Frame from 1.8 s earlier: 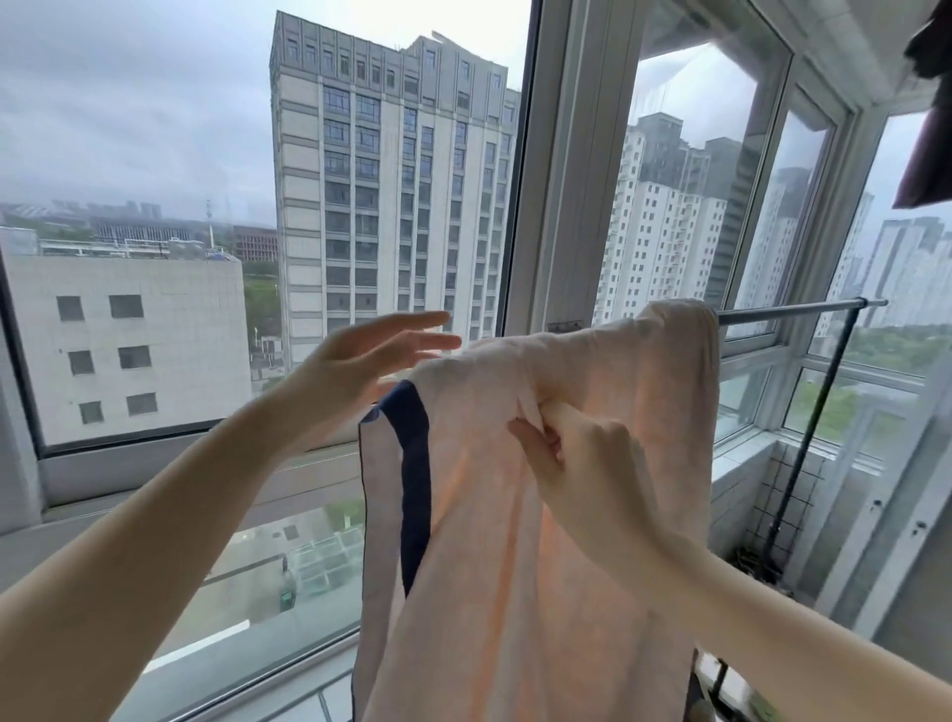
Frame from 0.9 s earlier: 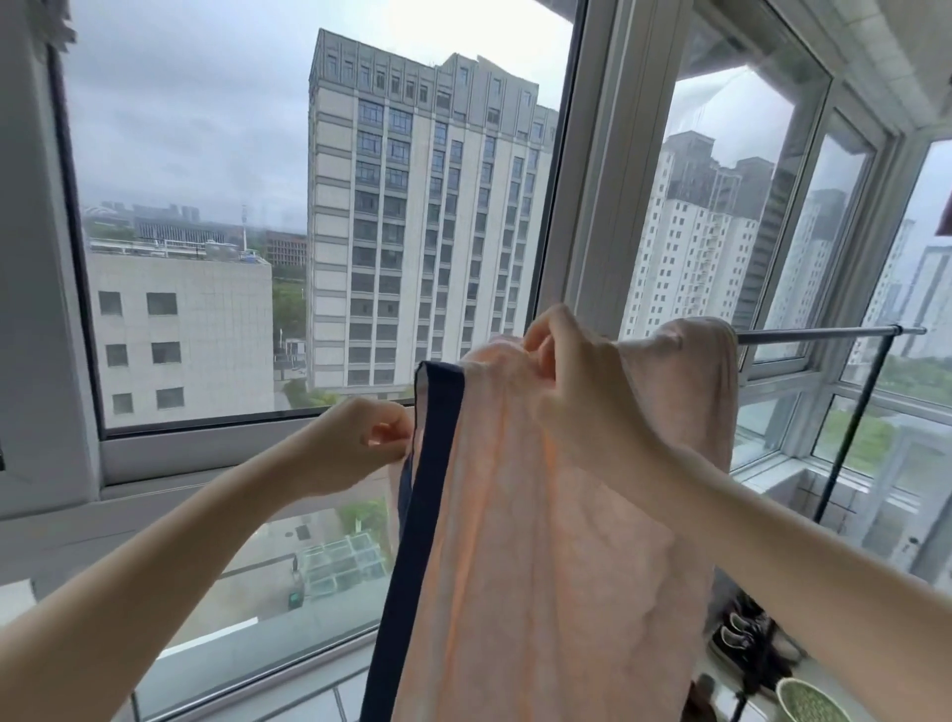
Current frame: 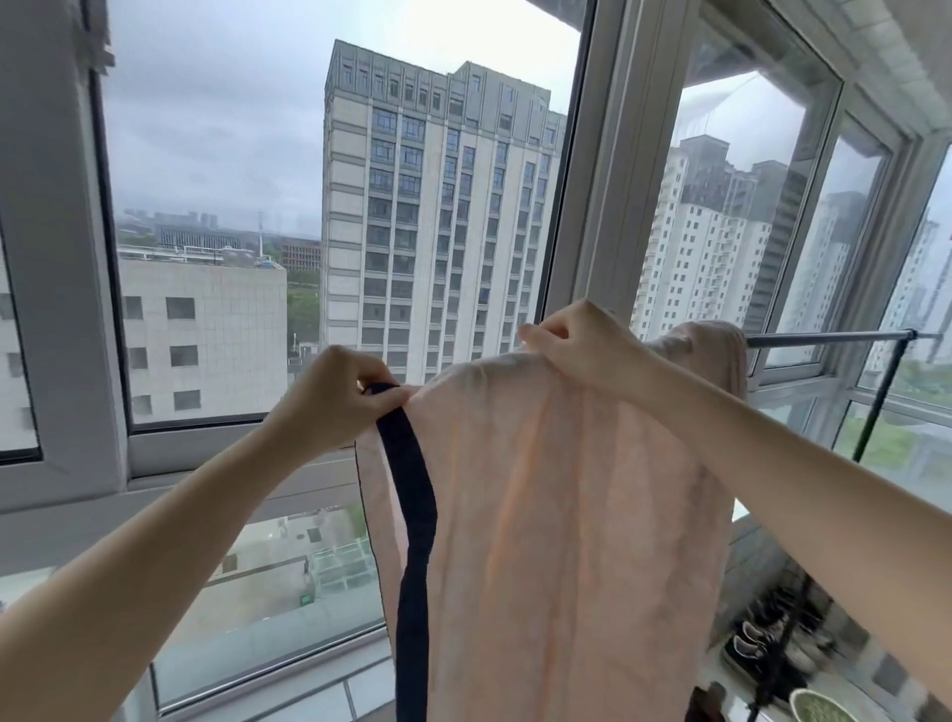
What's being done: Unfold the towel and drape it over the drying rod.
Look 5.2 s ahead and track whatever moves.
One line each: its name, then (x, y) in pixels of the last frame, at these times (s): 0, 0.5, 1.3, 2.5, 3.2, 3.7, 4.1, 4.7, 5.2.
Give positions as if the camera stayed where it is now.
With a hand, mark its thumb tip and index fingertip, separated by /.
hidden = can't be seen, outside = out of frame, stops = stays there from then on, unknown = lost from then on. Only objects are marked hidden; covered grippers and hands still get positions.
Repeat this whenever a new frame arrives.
pale pink towel with navy trim: (558, 543) (601, 546) (683, 536) (762, 483) (770, 486) (779, 483) (776, 501) (780, 468) (768, 478)
left hand: (407, 394)/(404, 401) (545, 384)/(558, 362) (690, 397)/(647, 353) (729, 410)/(731, 368) (801, 299)/(783, 303) (770, 356)/(763, 323) (787, 416)/(781, 417) (779, 344)/(762, 321) (804, 407)/(795, 412)
right hand: (519, 324)/(561, 364) (593, 332)/(584, 346) (775, 409)/(767, 399) (736, 372)/(714, 314) (680, 353)/(683, 363) (739, 365)/(711, 359) (718, 355)/(703, 350) (744, 371)/(720, 366) (717, 323)/(710, 333)

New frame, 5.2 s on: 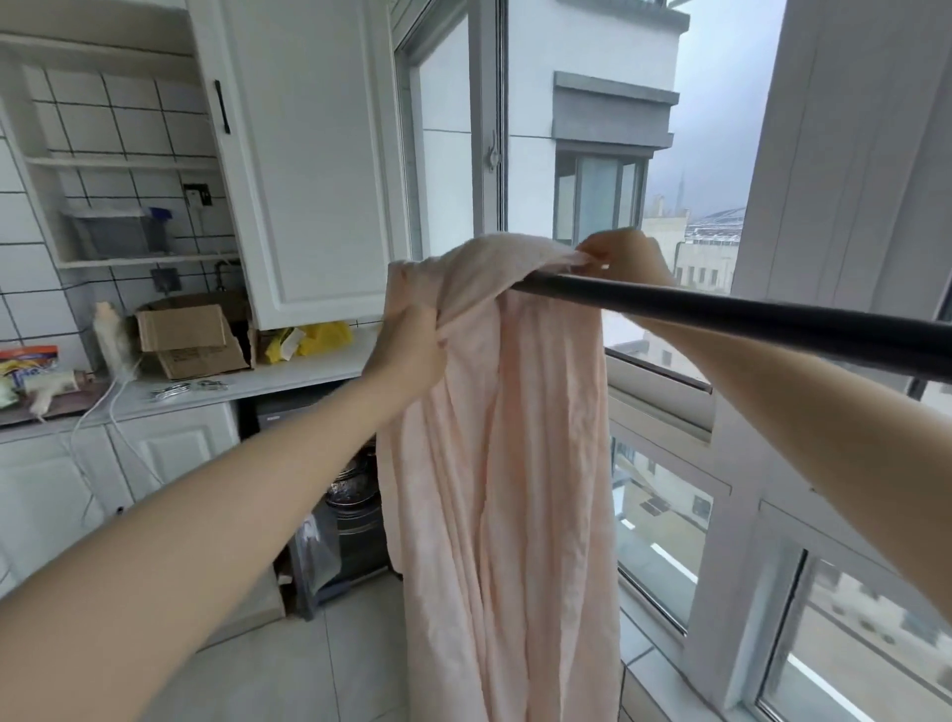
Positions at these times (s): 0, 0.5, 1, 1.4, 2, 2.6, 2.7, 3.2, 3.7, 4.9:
pale pink towel with navy trim: (498, 484) (492, 507) (496, 536) (494, 549) (500, 518) (513, 465) (502, 462) (470, 454) (457, 431) (539, 462)
left hand: (425, 336)/(431, 344) (482, 275)/(495, 284) (468, 346)/(490, 316) (495, 331)/(479, 311) (469, 311)/(473, 301) (473, 259)/(473, 257) (482, 273)/(478, 279) (475, 318)/(462, 326) (456, 233)/(456, 242) (508, 273)/(488, 296)
right hand: (584, 260)/(579, 275) (555, 307)/(556, 301) (554, 320)/(561, 317) (527, 334)/(545, 330) (575, 311)/(571, 327) (567, 272)/(560, 273) (558, 313)/(556, 304) (495, 331)/(514, 322) (567, 255)/(570, 258) (620, 257)/(640, 288)

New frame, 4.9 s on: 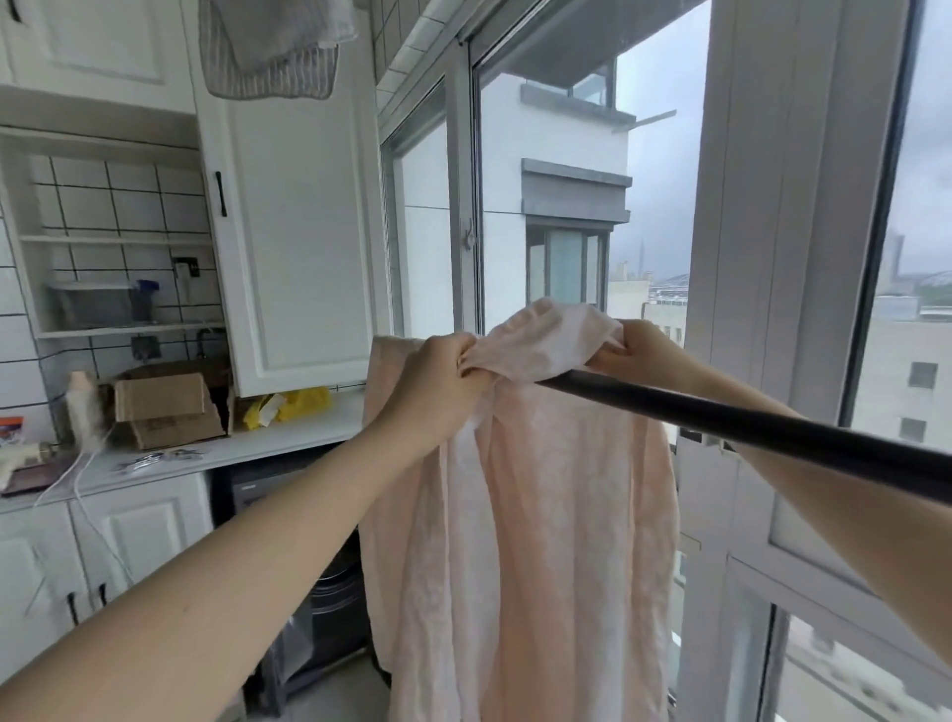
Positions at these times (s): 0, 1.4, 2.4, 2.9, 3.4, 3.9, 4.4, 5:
pale pink towel with navy trim: (521, 529) outside (480, 520) (461, 476) (436, 456) stops
left hand: (489, 363)/(473, 384) (636, 422)/(647, 416) (418, 361)/(440, 340) (409, 355)/(425, 336) (384, 340)/(391, 335) (383, 317)/(389, 318) (411, 325)/(418, 350) (422, 335)/(441, 347)
right hand: (581, 347)/(598, 373) (730, 474)/(720, 493) (484, 353)/(490, 355) (428, 335)/(442, 330) (404, 337)/(415, 341) (453, 320)/(457, 333) (445, 328)/(469, 324) (450, 346)/(488, 358)

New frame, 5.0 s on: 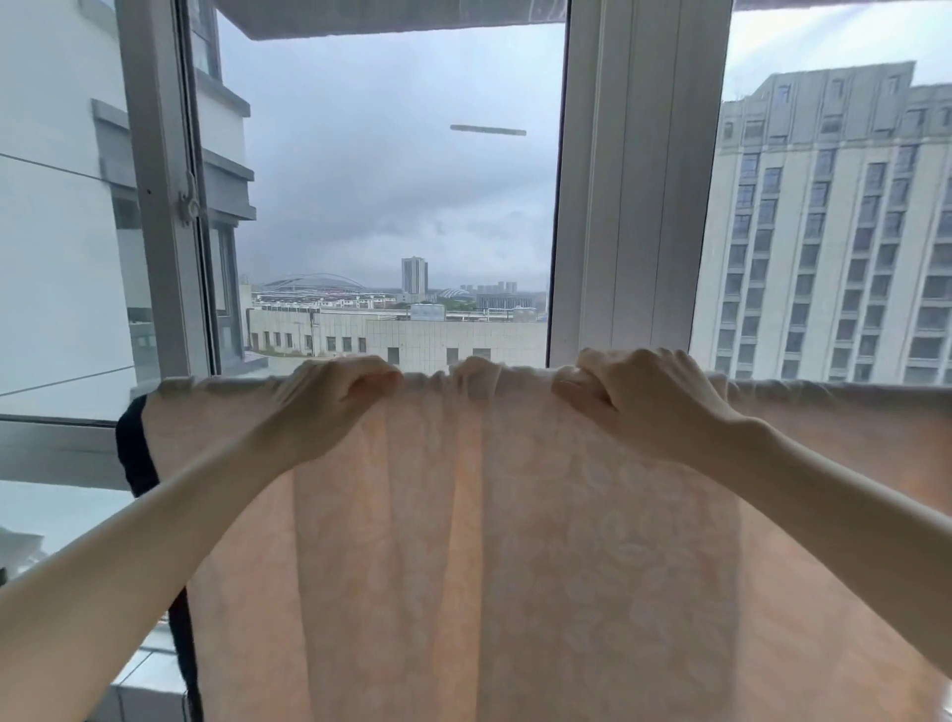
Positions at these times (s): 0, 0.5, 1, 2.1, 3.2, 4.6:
pale pink towel with navy trim: (550, 551) (559, 553) (568, 556) (568, 568) (597, 577) (650, 563)
left hand: (395, 369)/(392, 384) (369, 358)/(362, 394) (465, 353)/(461, 348) (517, 355)/(522, 364) (574, 386)/(576, 392) (578, 373)/(587, 381)
right hand: (561, 379)/(592, 387) (595, 370)/(586, 374) (680, 359)/(668, 373) (815, 365)/(815, 372) (731, 406)/(728, 387) (864, 384)/(859, 394)

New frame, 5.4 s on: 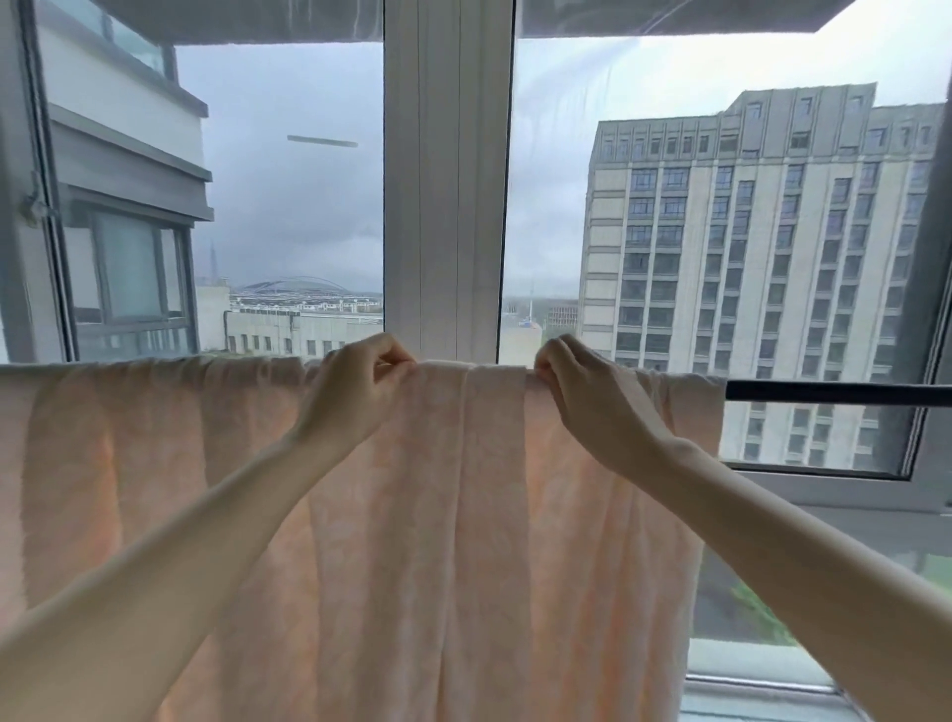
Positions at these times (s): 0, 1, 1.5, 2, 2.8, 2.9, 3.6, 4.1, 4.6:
pale pink towel with navy trim: (372, 543) (428, 544) (419, 550) (439, 538) (436, 547) (438, 542) (423, 538) (430, 526) (438, 527)
left hand: (412, 366)/(413, 370) (417, 365)/(421, 372) (406, 356)/(404, 364) (462, 388)/(463, 380) (507, 388)/(511, 377) (495, 378)/(495, 376) (416, 362)/(418, 363) (514, 378)/(510, 376) (484, 367)/(479, 373)
right hand: (539, 368)/(549, 375) (621, 366)/(633, 376) (618, 369)/(634, 381) (639, 370)/(643, 380) (641, 371)/(648, 376) (645, 375)/(654, 379) (672, 363)/(681, 375) (648, 376)/(649, 379) (674, 379)/(686, 389)

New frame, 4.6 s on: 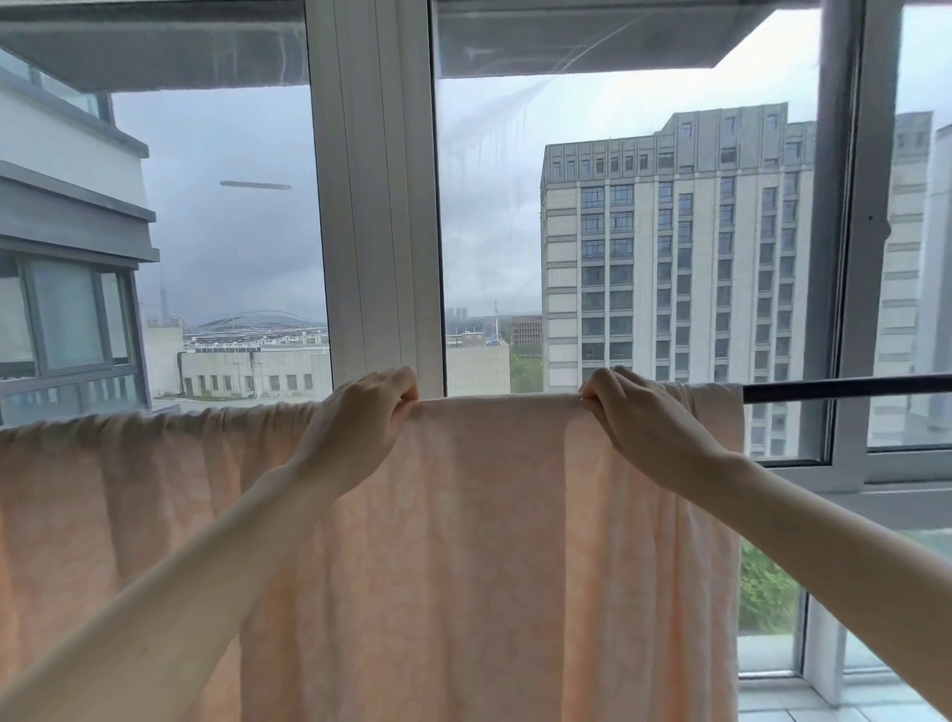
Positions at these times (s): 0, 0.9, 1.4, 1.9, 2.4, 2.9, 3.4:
pale pink towel with navy trim: (372, 563) (378, 569) (425, 539) (536, 583) (644, 583) (683, 569) (687, 553)
left hand: (411, 400)/(406, 407) (391, 402)/(387, 406) (507, 409)/(502, 405) (541, 393)/(535, 391) (677, 403)/(665, 397) (731, 388)/(704, 395) (726, 393)/(692, 391)
right hand: (587, 397)/(598, 405) (626, 382)/(634, 392) (585, 406)/(588, 406) (699, 399)/(695, 395) (787, 391)/(787, 388) (845, 386)/(829, 363) (869, 377)/(864, 383)

